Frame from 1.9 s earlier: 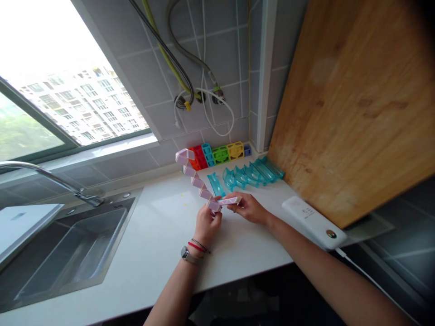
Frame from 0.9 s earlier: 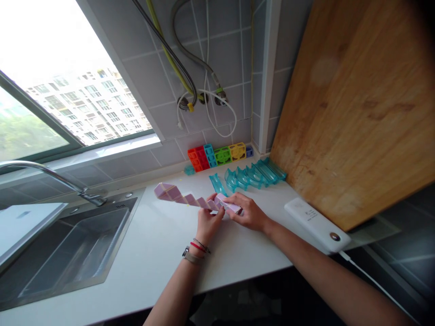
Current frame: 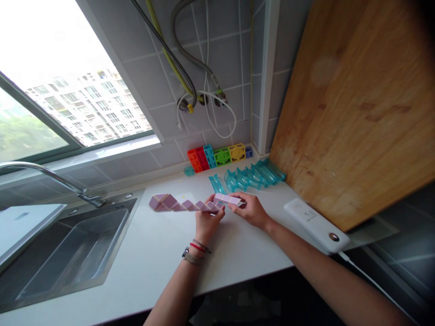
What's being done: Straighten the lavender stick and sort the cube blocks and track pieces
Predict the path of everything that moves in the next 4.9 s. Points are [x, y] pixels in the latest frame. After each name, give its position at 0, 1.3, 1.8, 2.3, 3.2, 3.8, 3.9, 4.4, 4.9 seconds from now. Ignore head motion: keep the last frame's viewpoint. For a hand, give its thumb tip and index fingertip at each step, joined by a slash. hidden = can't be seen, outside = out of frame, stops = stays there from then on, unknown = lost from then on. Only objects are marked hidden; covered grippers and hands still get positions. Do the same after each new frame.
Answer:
lavender snake puzzle stick: [200, 206] [205, 199] [205, 208] [209, 213] [214, 205] [214, 202] [214, 203] [214, 203] [206, 200]
left hand: [224, 208]/[214, 195] [227, 209]/[220, 205] [226, 206]/[223, 200] [227, 209]/[224, 198] [226, 210]/[231, 202] [227, 207]/[226, 217] [226, 206]/[226, 217] [223, 203]/[222, 218] [210, 198]/[210, 212]
right hand: [230, 206]/[228, 198] [231, 201]/[230, 200] [229, 209]/[226, 197] [232, 200]/[230, 201] [237, 204]/[233, 205] [228, 209]/[228, 210] [228, 209]/[228, 210] [228, 212]/[226, 208] [232, 202]/[227, 197]

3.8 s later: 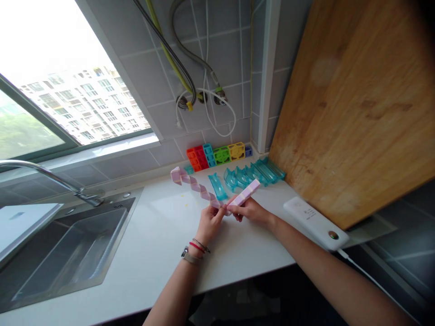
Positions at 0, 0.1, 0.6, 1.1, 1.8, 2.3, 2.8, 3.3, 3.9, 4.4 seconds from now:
lavender snake puzzle stick: [213, 201] [213, 202] [213, 202] [205, 199] [206, 204] [212, 204] [214, 205] [212, 212] [219, 204] [222, 209]
left hand: [226, 205]/[225, 216] [226, 205]/[226, 215] [223, 202]/[221, 217] [209, 197]/[210, 211] [220, 203]/[220, 217] [219, 203]/[218, 205] [221, 204]/[223, 215] [224, 211]/[225, 220] [216, 204]/[225, 216] [224, 211]/[224, 217]
right hand: [228, 208]/[227, 209] [227, 208]/[227, 209] [228, 211]/[225, 207] [231, 201]/[226, 196] [233, 199]/[231, 208] [234, 198]/[229, 198] [239, 193]/[233, 200] [239, 190]/[233, 205] [236, 201]/[230, 202] [232, 213]/[228, 208]

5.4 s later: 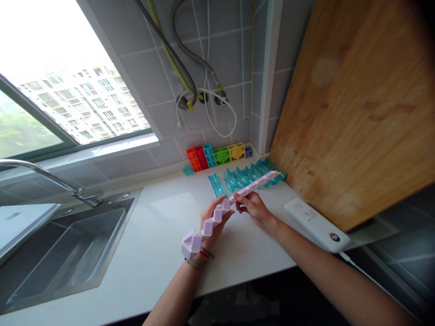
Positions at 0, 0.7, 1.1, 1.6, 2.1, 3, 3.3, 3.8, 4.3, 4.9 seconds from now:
left hand: [233, 212]/[225, 198] [232, 211]/[229, 206] [234, 211]/[231, 203] [224, 207]/[226, 198] [220, 205]/[222, 200] [228, 210]/[224, 206] [232, 213]/[225, 214] [230, 209]/[221, 213] [231, 212]/[226, 201] [232, 213]/[230, 210]
right hand: [234, 195]/[235, 201] [230, 200]/[232, 208] [232, 198]/[235, 207] [234, 201]/[231, 197] [234, 204]/[230, 200] [232, 202]/[232, 211] [233, 200]/[235, 209] [233, 202]/[233, 204] [232, 201]/[231, 203] [229, 206]/[231, 211]

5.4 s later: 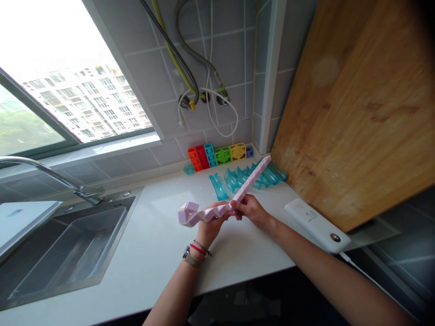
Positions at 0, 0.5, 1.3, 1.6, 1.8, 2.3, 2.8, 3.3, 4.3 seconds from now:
lavender snake puzzle stick: [235, 200] [236, 201] [237, 199] [238, 199] [238, 198] [246, 202] [242, 199] [245, 199] [239, 201]
left hand: [231, 212]/[230, 210] [231, 209]/[235, 215] [227, 204]/[226, 215] [230, 207]/[227, 216] [230, 206]/[225, 214] [223, 203]/[223, 202] [225, 209]/[226, 204] [218, 200]/[221, 201] [226, 210]/[230, 219]
right hand: [231, 202]/[234, 210] [236, 196]/[235, 199] [232, 202]/[237, 207] [232, 201]/[239, 209] [232, 200]/[237, 207] [229, 205]/[228, 204] [233, 203]/[235, 210] [231, 207]/[230, 205] [234, 210]/[231, 210]

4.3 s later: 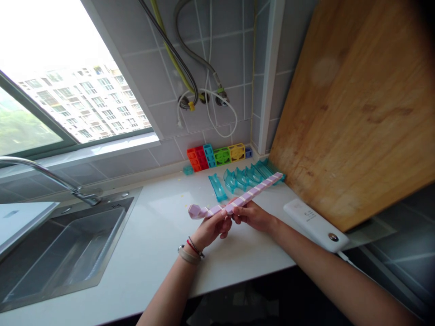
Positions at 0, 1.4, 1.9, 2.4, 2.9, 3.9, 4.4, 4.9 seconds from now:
lavender snake puzzle stick: [239, 201] [248, 194] [251, 197] [254, 197] [256, 198] [248, 198] [250, 197] [247, 201]
left hand: [226, 210]/[230, 219] [227, 204]/[223, 202] [227, 205]/[225, 209] [228, 206]/[225, 209] [227, 205]/[226, 205] [225, 210]/[223, 198] [220, 205]/[220, 200] [220, 203]/[228, 215]
right hand: [234, 210]/[231, 211] [236, 196]/[237, 202] [231, 204]/[229, 205] [232, 205]/[230, 201] [233, 205]/[233, 200] [237, 203]/[233, 202] [236, 203]/[231, 201] [234, 208]/[230, 206]

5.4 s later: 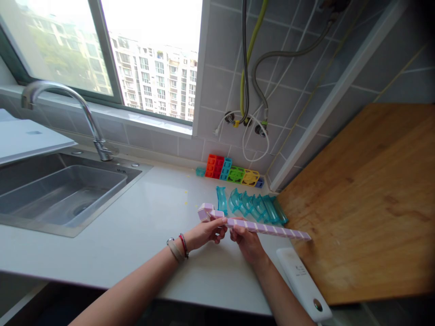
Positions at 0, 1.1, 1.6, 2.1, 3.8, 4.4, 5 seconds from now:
left hand: [227, 219]/[226, 231] [227, 218]/[226, 231] [227, 219]/[227, 230] [235, 235]/[229, 240] [232, 231]/[227, 220] [216, 206]/[218, 214] [223, 219]/[220, 229]

